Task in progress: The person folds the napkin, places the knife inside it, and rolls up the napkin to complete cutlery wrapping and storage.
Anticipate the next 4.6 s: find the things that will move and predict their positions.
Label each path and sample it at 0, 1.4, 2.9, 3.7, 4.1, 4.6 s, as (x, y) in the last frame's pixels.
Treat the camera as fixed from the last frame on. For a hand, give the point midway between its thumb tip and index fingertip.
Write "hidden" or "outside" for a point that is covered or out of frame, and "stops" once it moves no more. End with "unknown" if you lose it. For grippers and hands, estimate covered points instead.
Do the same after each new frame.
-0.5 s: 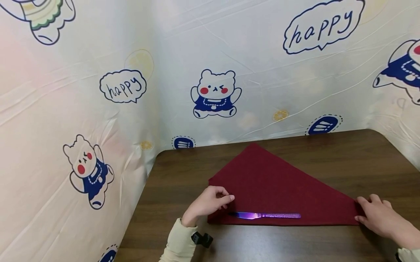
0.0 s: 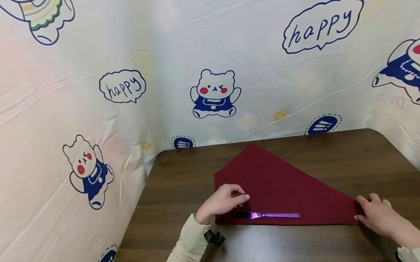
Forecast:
left hand: (241, 201) (276, 208) (290, 220) (292, 222) (293, 224) (293, 230)

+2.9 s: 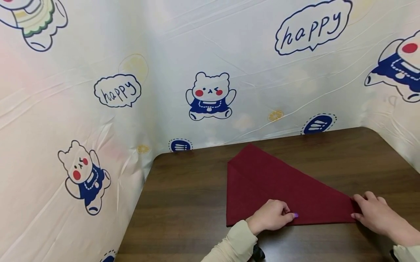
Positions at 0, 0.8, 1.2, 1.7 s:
left hand: (287, 220) (289, 222) (290, 223) (290, 230)

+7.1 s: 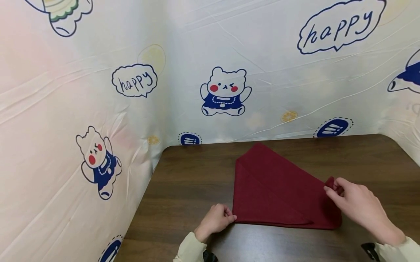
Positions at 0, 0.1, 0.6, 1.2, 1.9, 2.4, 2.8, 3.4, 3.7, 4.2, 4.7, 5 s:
burgundy cloth napkin: (275, 191) (275, 191) (274, 190) (273, 190) (271, 190) (270, 190) (266, 185) (267, 182) (267, 183) stops
right hand: (324, 193) (322, 192) (315, 190) (303, 187) (289, 184) (279, 188) (266, 191) (253, 196) (248, 198) (241, 207) (239, 213) (238, 213)

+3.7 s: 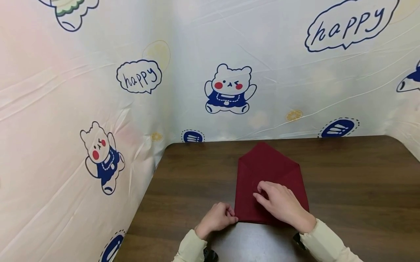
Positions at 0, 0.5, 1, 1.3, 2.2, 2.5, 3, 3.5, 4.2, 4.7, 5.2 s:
right hand: (251, 197) (243, 206) (241, 212) (241, 211) (239, 218) (250, 217) (270, 217) (269, 217) (277, 219) (286, 223) (292, 227)

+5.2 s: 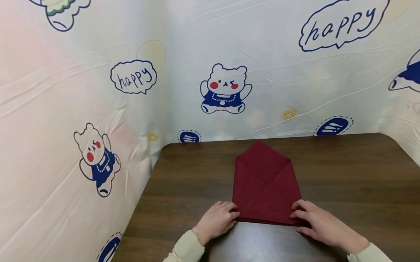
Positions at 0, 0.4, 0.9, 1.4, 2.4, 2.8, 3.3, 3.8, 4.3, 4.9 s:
left hand: (231, 219) (230, 219) (229, 218) (227, 219) (227, 218) (226, 215) (230, 206) (231, 212) (230, 213) (229, 207)
right hand: (288, 226) (288, 225) (288, 224) (288, 224) (290, 220) (289, 215) (288, 211) (290, 216) (289, 213) (289, 209)

